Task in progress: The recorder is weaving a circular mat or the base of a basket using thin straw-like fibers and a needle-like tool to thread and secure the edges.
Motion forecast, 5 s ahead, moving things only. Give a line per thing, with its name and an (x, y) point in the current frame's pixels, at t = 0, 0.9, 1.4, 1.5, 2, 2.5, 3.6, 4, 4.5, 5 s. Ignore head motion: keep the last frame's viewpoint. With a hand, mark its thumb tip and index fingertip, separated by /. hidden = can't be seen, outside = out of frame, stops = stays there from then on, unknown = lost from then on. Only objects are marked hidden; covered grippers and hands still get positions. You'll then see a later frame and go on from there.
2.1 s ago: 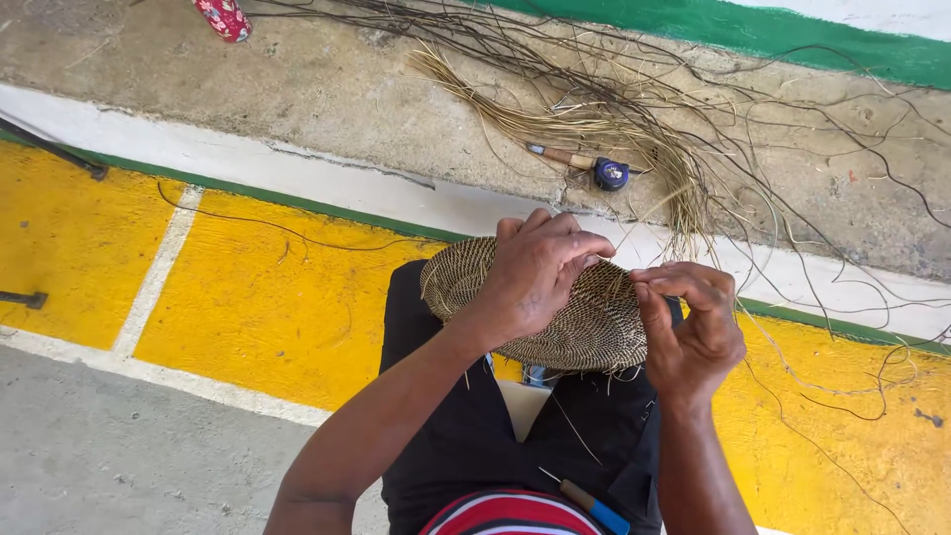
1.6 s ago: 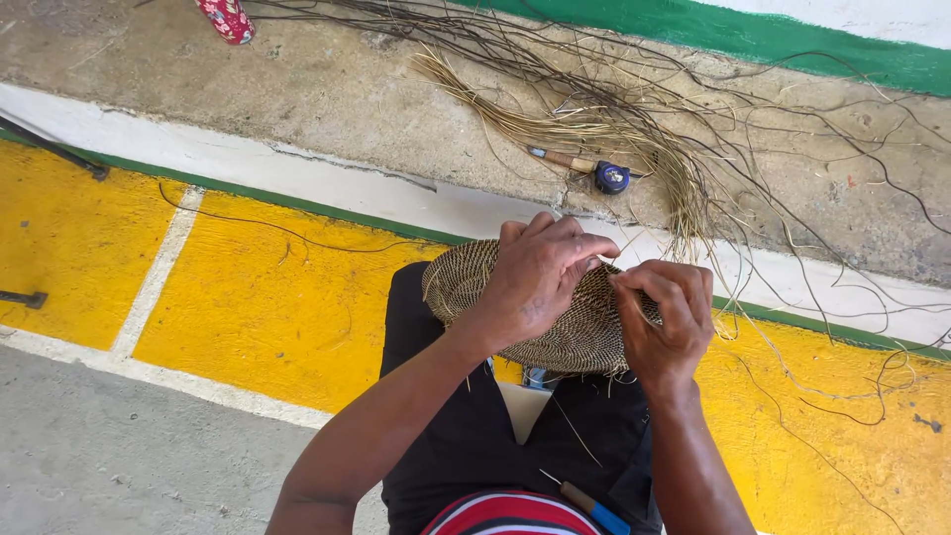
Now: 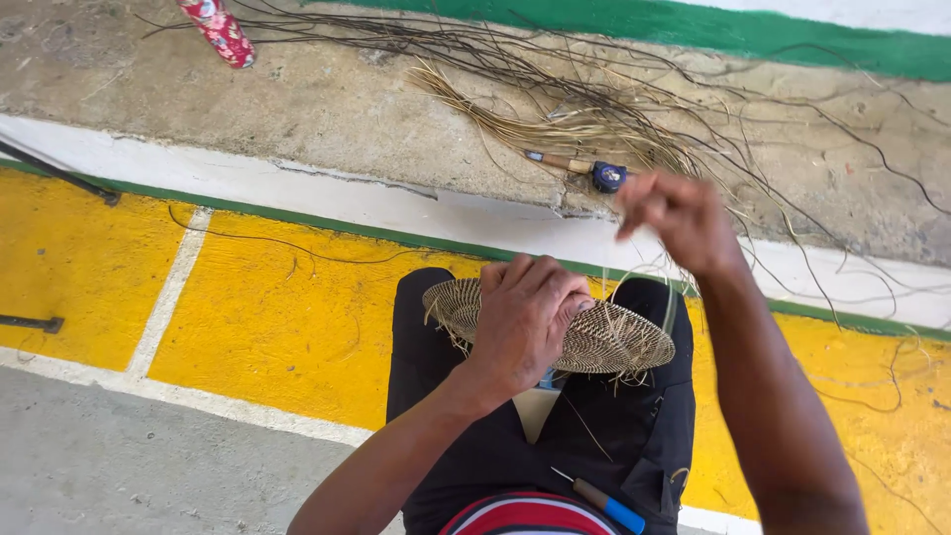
round woven mat: (550, 325) (559, 313) (556, 315) (556, 307) (551, 307) (552, 312) (550, 331) (549, 328) (549, 329) (551, 337)
thin weaving fiber strand: (654, 276) (635, 174) (666, 243) (675, 192) (629, 274) (657, 329) (636, 426) (654, 385) (616, 403) (656, 294)
left hand: (587, 307)/(584, 297) (602, 288)/(619, 280) (598, 281)/(631, 267) (606, 271)/(632, 259) (602, 271)/(625, 258) (597, 287)/(624, 268) (594, 327)/(601, 312) (590, 326)/(602, 313) (594, 324)/(601, 307) (598, 306)/(602, 300)
right hand: (630, 217)/(624, 225) outside (901, 239)/(899, 223) (713, 264)/(757, 253) (628, 291)/(640, 290) (614, 294)/(624, 287) (621, 329)/(609, 313) (620, 314)/(623, 307) (619, 317)/(616, 315) (631, 231)/(607, 237)

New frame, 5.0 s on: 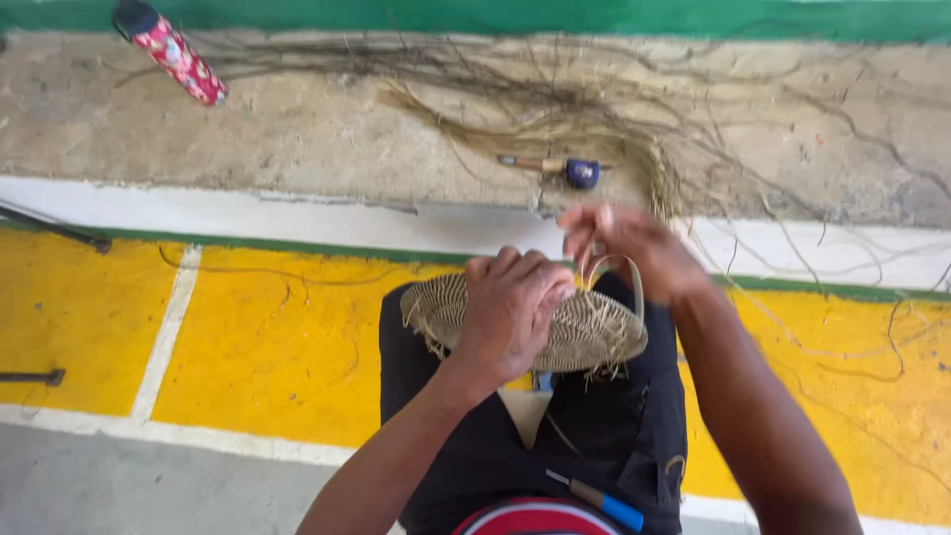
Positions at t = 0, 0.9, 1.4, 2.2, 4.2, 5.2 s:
round woven mat: (525, 321) (528, 302) (522, 303) (522, 300) (522, 309) (519, 309)
thin weaving fiber strand: (627, 267) (623, 238) (621, 221) (594, 257) (601, 138) (596, 243)
left hand: (568, 286)/(571, 280) (575, 279)/(580, 267) (558, 263)/(588, 242) (565, 261)/(589, 237) (552, 285)/(573, 269) (555, 267)/(588, 237)

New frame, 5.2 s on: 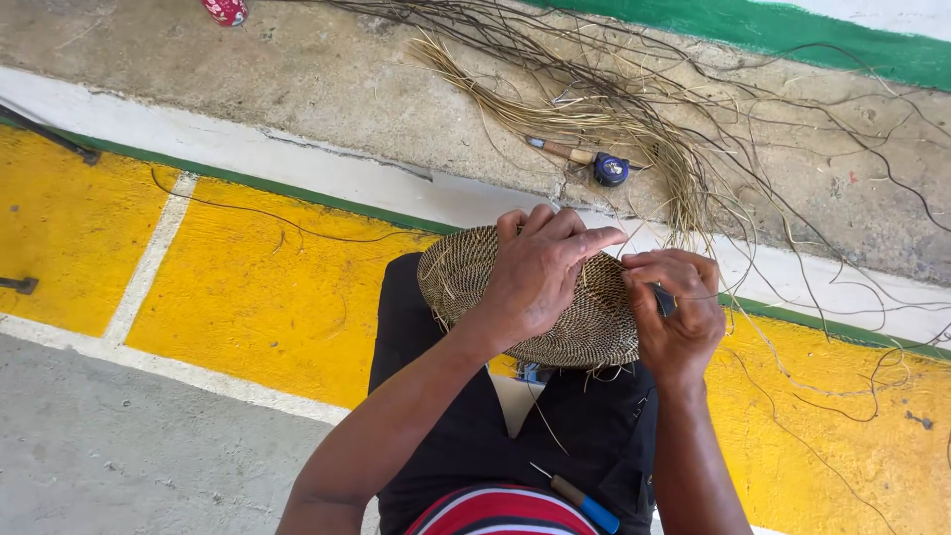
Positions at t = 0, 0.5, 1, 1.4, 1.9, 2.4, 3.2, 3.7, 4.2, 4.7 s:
thin weaving fiber strand: (630, 241) (700, 305) (636, 267) (650, 278) (619, 210) (613, 228) (604, 256) (602, 258) (619, 376) (636, 244)
left hand: (582, 259)/(623, 234) (582, 285)/(620, 264) (597, 294)/(592, 282) (600, 287)/(608, 284) (594, 277)/(605, 278) (584, 261)/(618, 246) (585, 254)/(614, 236) (586, 254)/(614, 236) (579, 274)/(615, 261) (570, 290)/(613, 280)
right hand: (625, 272)/(635, 271) (626, 282)/(613, 263) (626, 263)/(622, 257) (647, 264)/(638, 262) (666, 7)/(656, 30) unknown

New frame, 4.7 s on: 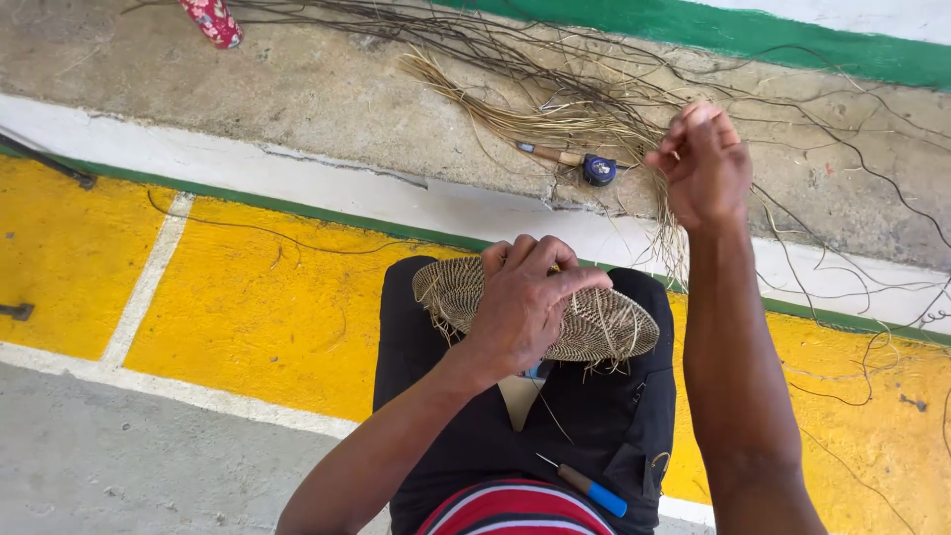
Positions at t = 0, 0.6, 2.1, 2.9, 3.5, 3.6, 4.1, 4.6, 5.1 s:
round woven mat: (535, 309) (545, 300) (549, 281) (548, 291) (543, 284) (540, 282) (546, 276) (548, 273) (543, 282)
thin weaving fiber strand: (632, 245) (653, 233) (599, 526) stops
left hand: (568, 296)/(609, 285) (577, 288)/(611, 273) (439, 293)/(438, 272) (433, 294)/(434, 289) (427, 288)/(426, 283) (424, 281)/(423, 275) (436, 254)/(437, 250) (437, 250)/(438, 246) (438, 247)/(443, 234)
right hand: (686, 140)/(664, 162) (646, 49)/(635, 76) (677, 344)/(648, 319) (663, 335)/(658, 326) (665, 317)/(652, 318) (671, 318)/(657, 316) (659, 270)/(662, 277) (662, 267)/(663, 274) (667, 248)/(664, 249)

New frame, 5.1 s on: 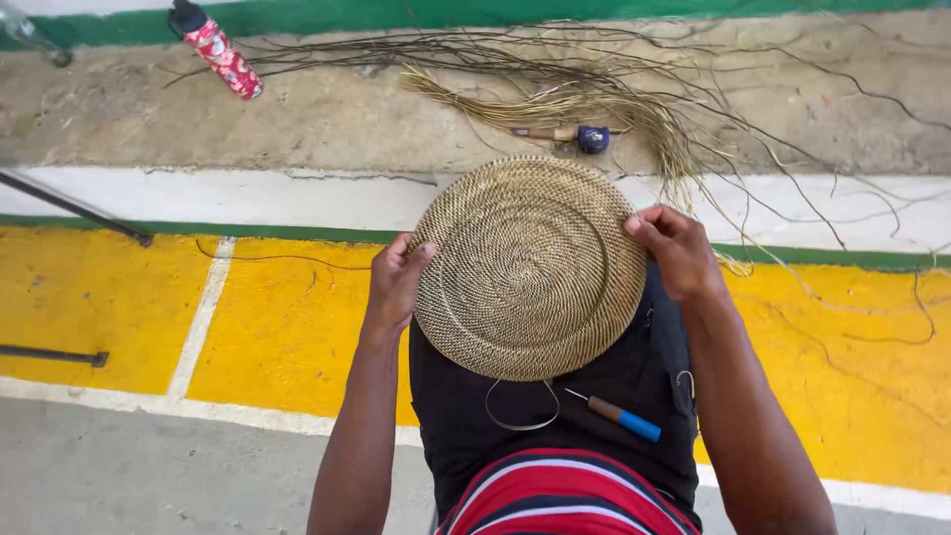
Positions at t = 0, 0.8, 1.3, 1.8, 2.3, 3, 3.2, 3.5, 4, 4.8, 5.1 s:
round woven mat: (528, 267) (522, 289) (525, 294) (526, 302) (525, 302) (555, 276) (581, 222) (534, 206) (511, 223) (524, 285) (526, 287)
left hand: (431, 247)/(436, 238) (442, 241)/(441, 253) (452, 236)/(455, 247) (466, 239)/(466, 246) (476, 240)/(469, 245) (462, 184)/(468, 179) (385, 193)/(403, 191) (396, 230)/(423, 220) (409, 210)/(421, 204) (435, 233)/(448, 240) (443, 230)/(459, 226)
right hand: (631, 222)/(631, 225) (632, 234)/(621, 226) (617, 235)/(616, 237) (614, 234)/(611, 237) (590, 225)/(589, 207) (639, 203)/(638, 222) (693, 184)/(671, 186) (640, 209)/(615, 201) (634, 242)/(621, 236) (600, 199)/(600, 205) (606, 194)/(602, 206)

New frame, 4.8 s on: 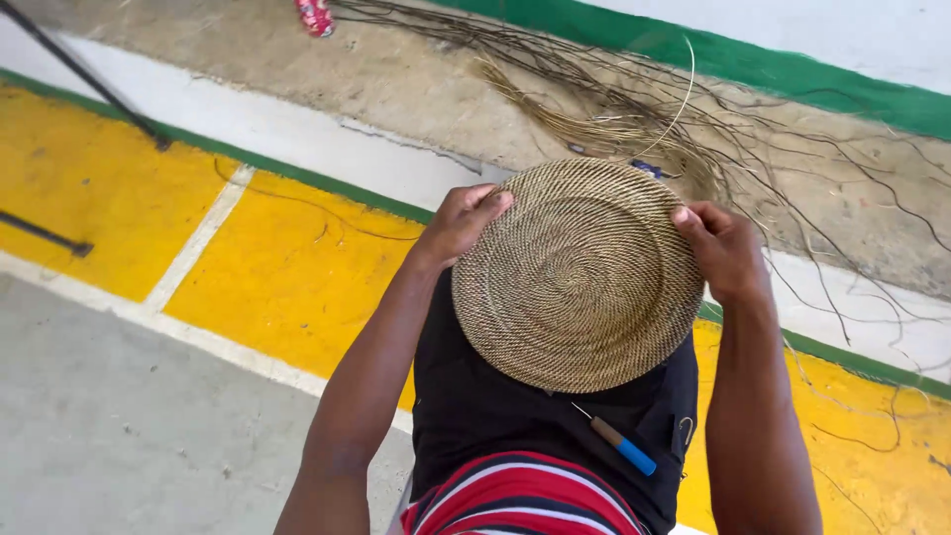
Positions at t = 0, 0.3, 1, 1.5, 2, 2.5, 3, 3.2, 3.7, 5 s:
round woven mat: (578, 275) (580, 278) (594, 248) (590, 255) (583, 265) (595, 219) (613, 244) (587, 269) (599, 269) (606, 282)
thin weaving fiber strand: (688, 89) (688, 89) (688, 89) (688, 89) (688, 89) (688, 89) (688, 89) (688, 89) (688, 89) (816, 229)
left hand: (508, 199)/(515, 210) (517, 198)/(528, 199) (491, 228)/(503, 233) (485, 227)/(485, 249) (481, 235)/(494, 234) (538, 292)/(539, 261) (582, 319)/(596, 280) (603, 167)/(610, 149) (707, 222)/(690, 219) (698, 239)/(690, 239)
right hand: (680, 210)/(674, 217) (688, 207)/(677, 219) (718, 223)/(700, 222) (711, 240)/(688, 227) (712, 261)/(697, 276) (729, 222)/(687, 198) (711, 272)/(704, 249) (690, 291)/(683, 266) (745, 295)/(716, 276) (765, 278)/(793, 277)

